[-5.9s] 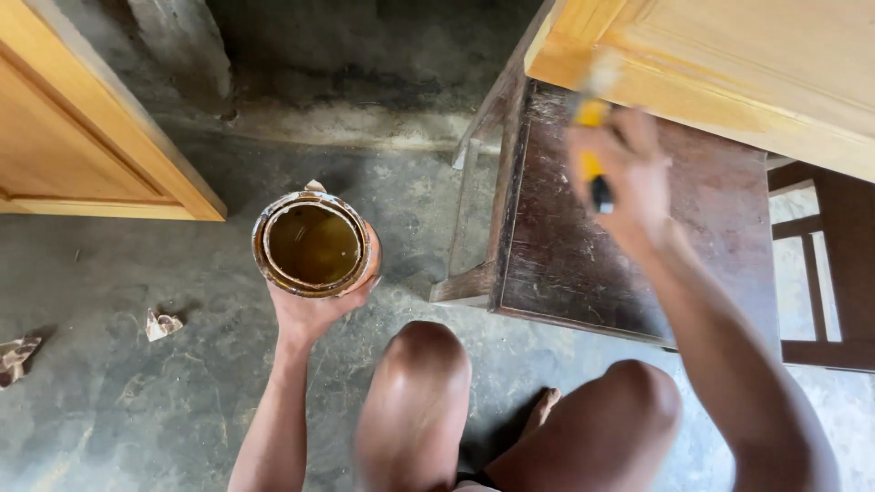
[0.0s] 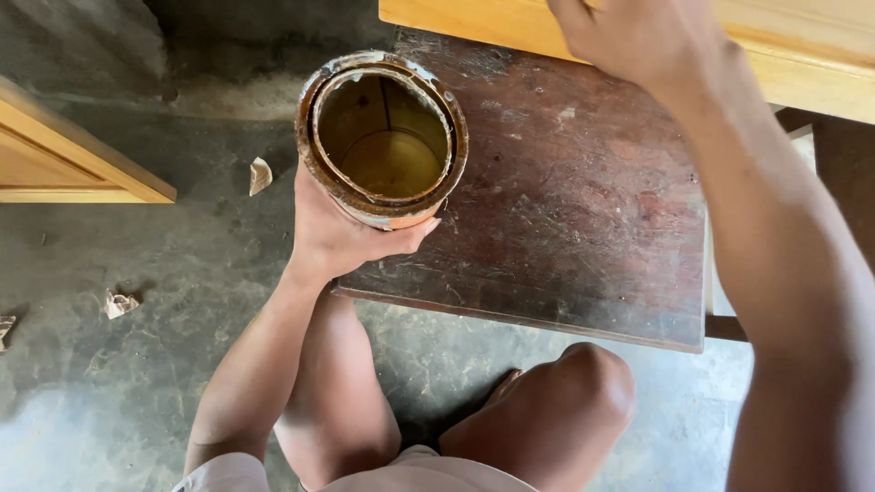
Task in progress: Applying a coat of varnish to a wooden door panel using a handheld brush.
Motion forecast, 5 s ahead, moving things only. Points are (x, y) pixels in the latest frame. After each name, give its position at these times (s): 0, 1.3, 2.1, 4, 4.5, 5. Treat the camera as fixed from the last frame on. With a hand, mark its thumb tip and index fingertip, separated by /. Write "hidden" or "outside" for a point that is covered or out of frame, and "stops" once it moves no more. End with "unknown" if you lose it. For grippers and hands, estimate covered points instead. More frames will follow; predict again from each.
open orange varnish can: (383, 145) (350, 143) (353, 134) (386, 160) (410, 133) (415, 135)
yellow-handled paintbrush: hidden (765, 101) (779, 119) outside outside outside
left hand: (429, 216)/(364, 129) (419, 215)/(359, 135) (422, 210)/(361, 125) (435, 217)/(358, 123) (474, 192)/(425, 100) (476, 194)/(425, 93)

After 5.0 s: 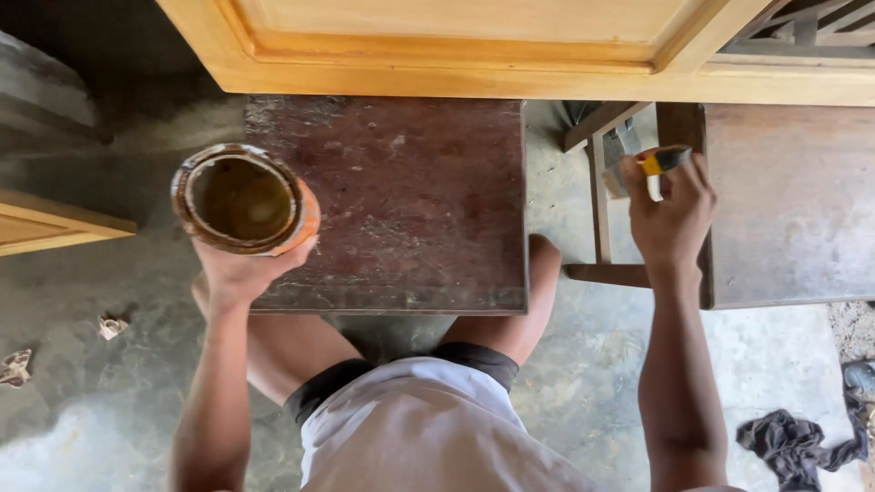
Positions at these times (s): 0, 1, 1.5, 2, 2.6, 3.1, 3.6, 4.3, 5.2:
open orange varnish can: (246, 202) (263, 242) (266, 247) (264, 227) (257, 203) stops
yellow-handled paintbrush: (645, 167) (230, 236) (252, 226) (360, 211) (538, 158) (704, 156) (611, 144) (501, 141) (508, 141)
left hand: (306, 234)/(251, 167) (290, 245)/(213, 194) (288, 247)/(212, 195) (296, 253)/(201, 184) (316, 247)/(218, 172) (321, 244)/(236, 178) (323, 241)/(240, 175) (310, 242)/(230, 179) (315, 243)/(234, 174)
right hand: (631, 157)/(647, 163) (225, 239)/(235, 232) (244, 227)/(246, 217) (394, 221)/(420, 209) (536, 192)/(549, 168) (691, 176)/(687, 168) (610, 167)/(613, 152) (514, 168)/(502, 141) (512, 171)/(515, 141)

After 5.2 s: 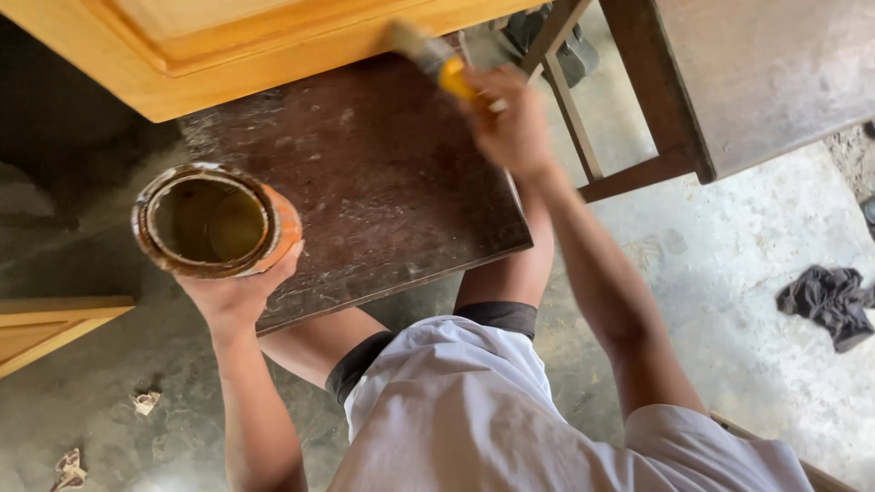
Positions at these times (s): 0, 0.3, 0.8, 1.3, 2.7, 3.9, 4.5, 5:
open orange varnish can: (216, 223) (215, 226) (216, 226) (214, 224) (226, 225) (235, 247) (230, 219) (228, 219)
yellow-handled paintbrush: (451, 74) (619, 28) (511, 68) (600, 29) (323, 120) (189, 238) (279, 149) outside
left hand: (293, 241)/(182, 195) (293, 242)/(182, 203) (295, 244)/(180, 208) (294, 241)/(191, 198) (279, 260)/(163, 210) (281, 260)/(162, 212) (274, 254)/(156, 201) (292, 250)/(181, 205)
right hand: (467, 104)/(458, 70) (614, 55)/(621, 30) (534, 89)/(530, 61) (600, 53)/(597, 31) (366, 132)/(386, 71) (202, 240)/(173, 229) (298, 121)/(302, 139) outside

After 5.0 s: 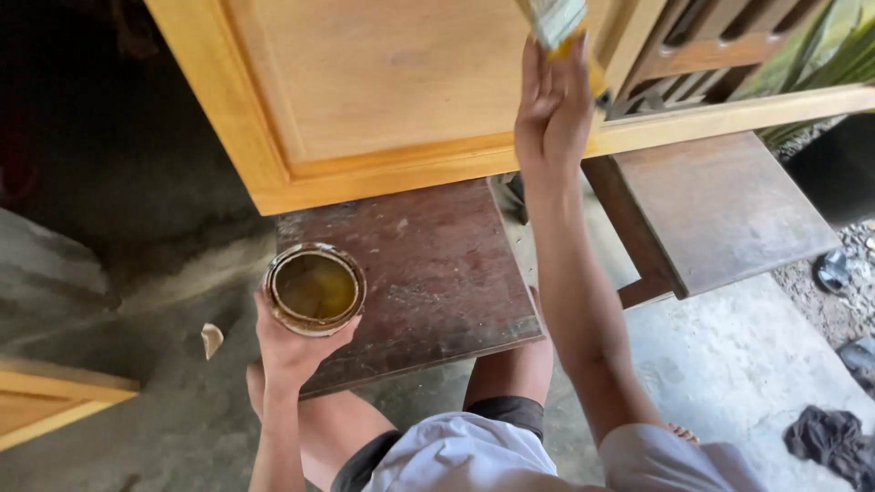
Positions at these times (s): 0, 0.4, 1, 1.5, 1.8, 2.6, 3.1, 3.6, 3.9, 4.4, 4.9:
yellow-handled paintbrush: (565, 38) outside outside outside outside (436, 19) (648, 23) (641, 29) (628, 25) (590, 21) (477, 28)
right hand: (579, 49)/(572, 25) outside outside outside outside (427, 22)/(446, 20) (661, 21)/(656, 28) (662, 25)/(656, 24) (646, 23)/(642, 27) (602, 24)/(604, 33) (489, 32)/(495, 48)

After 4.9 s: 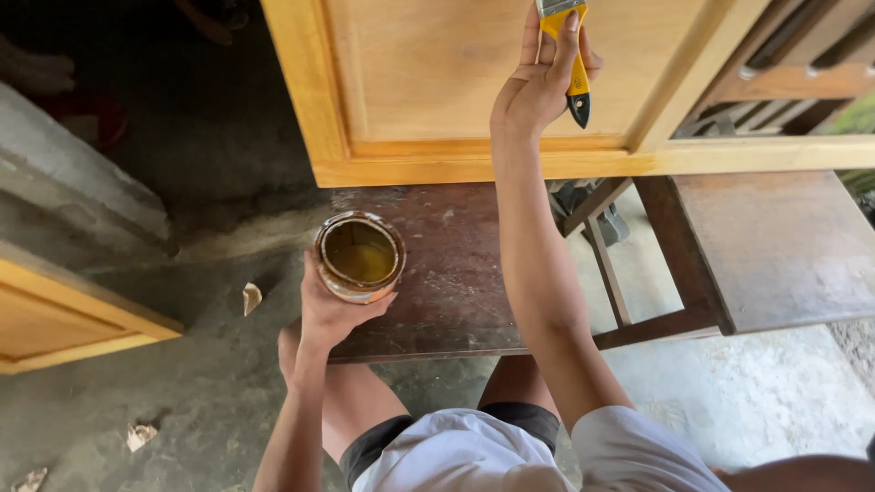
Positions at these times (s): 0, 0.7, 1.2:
yellow-handled paintbrush: (563, 25) (405, 27) (455, 19)
right hand: (575, 30)/(577, 47) (382, 10)/(404, 19) (400, 1)/outside

